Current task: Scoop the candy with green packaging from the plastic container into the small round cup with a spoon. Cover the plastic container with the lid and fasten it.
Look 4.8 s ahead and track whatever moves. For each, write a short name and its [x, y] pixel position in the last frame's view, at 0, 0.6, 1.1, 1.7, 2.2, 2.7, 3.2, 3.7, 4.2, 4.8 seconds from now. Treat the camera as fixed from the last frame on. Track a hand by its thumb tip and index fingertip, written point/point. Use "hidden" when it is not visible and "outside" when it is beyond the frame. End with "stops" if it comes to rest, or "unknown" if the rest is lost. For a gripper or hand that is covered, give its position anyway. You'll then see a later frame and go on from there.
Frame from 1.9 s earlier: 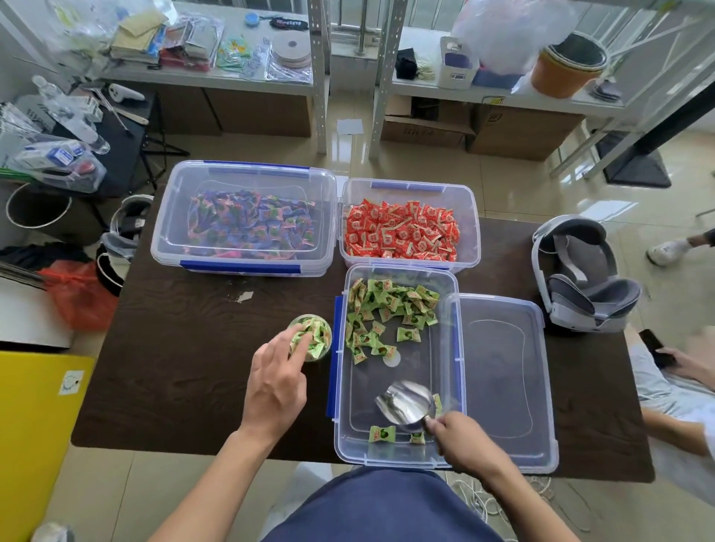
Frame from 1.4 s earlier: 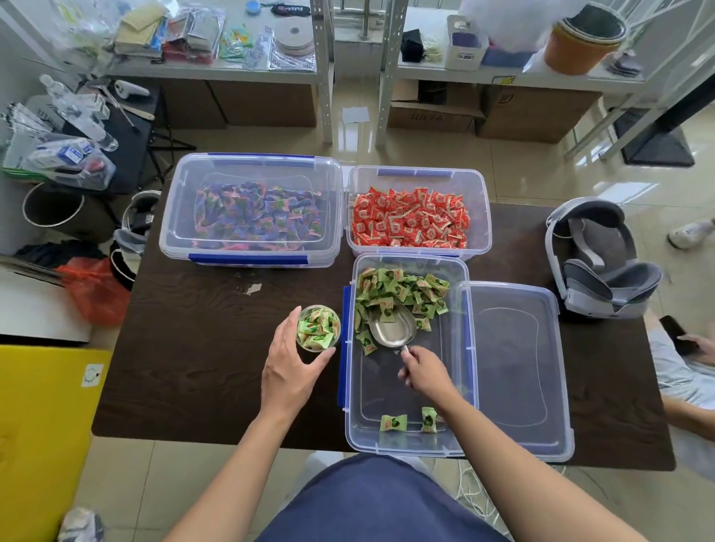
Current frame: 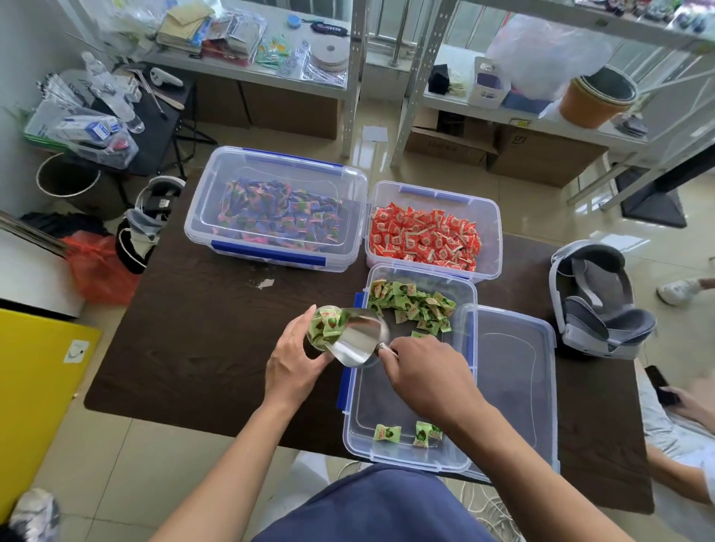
metal scoop: [360, 339] [445, 353] [425, 379] [430, 338] [435, 354] [402, 360] [363, 338] [376, 319] [431, 357] [420, 359]
scoopful of green candies: hidden hidden hidden hidden [434, 324] [383, 326] [340, 328] [342, 323] hidden hidden
left hand: [338, 348]/[313, 306] [326, 354]/[336, 330] [331, 348]/[335, 336] [347, 349]/[321, 305] [348, 347]/[323, 307] [351, 348]/[323, 307] [339, 358]/[328, 304] [323, 366]/[327, 317] [346, 366]/[342, 325] [329, 367]/[332, 332]
right hand: [381, 342]/[399, 368] [471, 369]/[478, 400] [445, 402]/[447, 422] [428, 357]/[420, 364] [434, 379]/[423, 389] [423, 395]/[419, 410] [385, 348]/[398, 366] [408, 335]/[417, 345] [461, 380]/[467, 396] [430, 397]/[420, 405]

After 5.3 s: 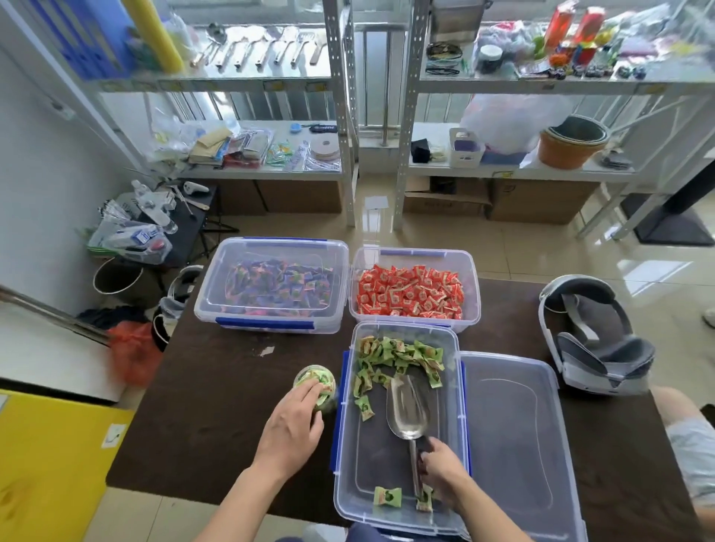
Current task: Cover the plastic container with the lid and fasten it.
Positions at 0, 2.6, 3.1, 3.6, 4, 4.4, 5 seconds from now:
clear plastic lid: [515, 445] [515, 445] [505, 453] [497, 464] [550, 488] [521, 405] [433, 421]

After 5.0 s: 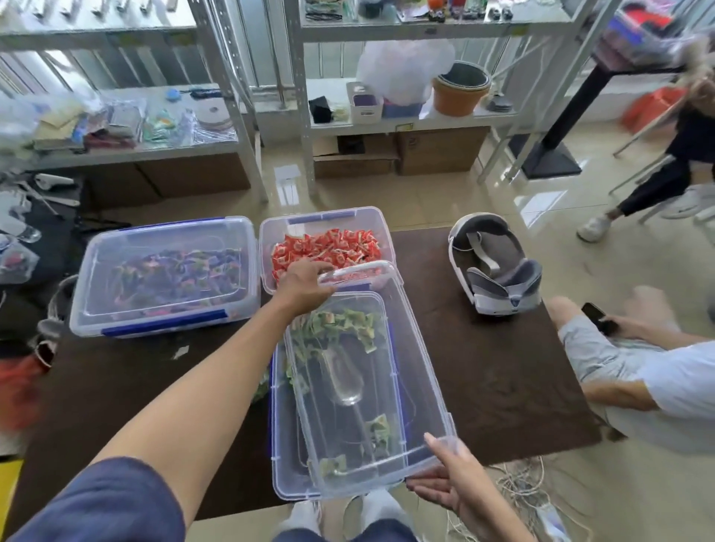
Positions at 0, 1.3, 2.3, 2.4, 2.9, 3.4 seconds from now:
clear plastic lid: [366, 378] [336, 385] stops
left hand: [337, 289]/[332, 272] [289, 407]/[267, 387] [290, 408]/[270, 396] [288, 406]/[269, 395] [289, 403]/[262, 398] [293, 407]/[268, 398]
right hand: [419, 446]/[429, 456] [383, 398]/[402, 362] [386, 399]/[397, 373] [385, 398]/[397, 372] [381, 397]/[405, 366] [387, 391]/[405, 369]

